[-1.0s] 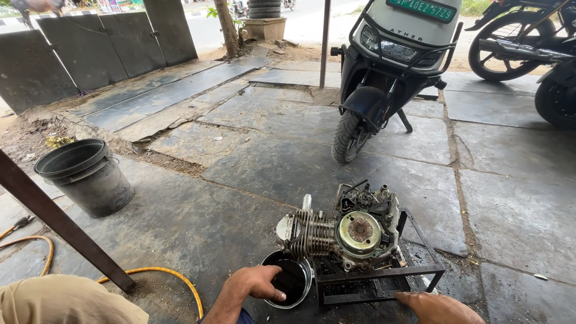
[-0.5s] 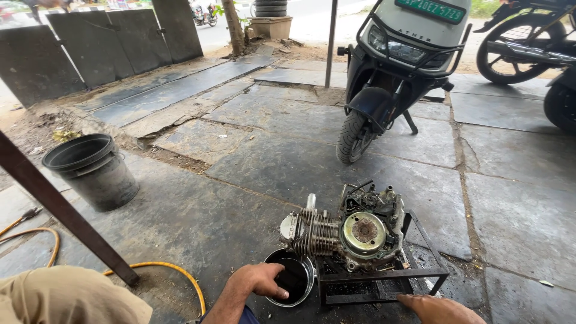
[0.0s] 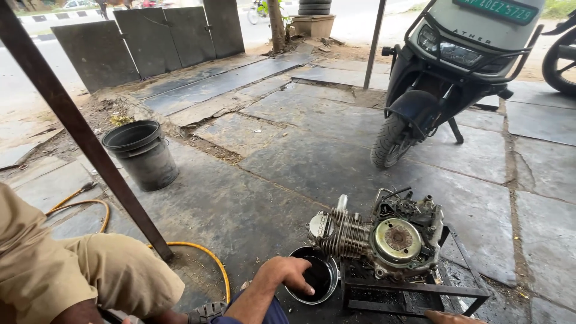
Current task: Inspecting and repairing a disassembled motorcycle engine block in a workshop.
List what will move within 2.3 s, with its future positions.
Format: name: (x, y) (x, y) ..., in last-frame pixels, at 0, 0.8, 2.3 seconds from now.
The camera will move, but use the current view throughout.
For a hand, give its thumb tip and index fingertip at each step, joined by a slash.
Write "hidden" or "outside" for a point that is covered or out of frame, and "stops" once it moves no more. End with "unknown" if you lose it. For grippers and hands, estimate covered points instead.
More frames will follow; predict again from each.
right hand: (431, 321)/(420, 303) (505, 248)/(526, 241) (539, 249)/(530, 249)

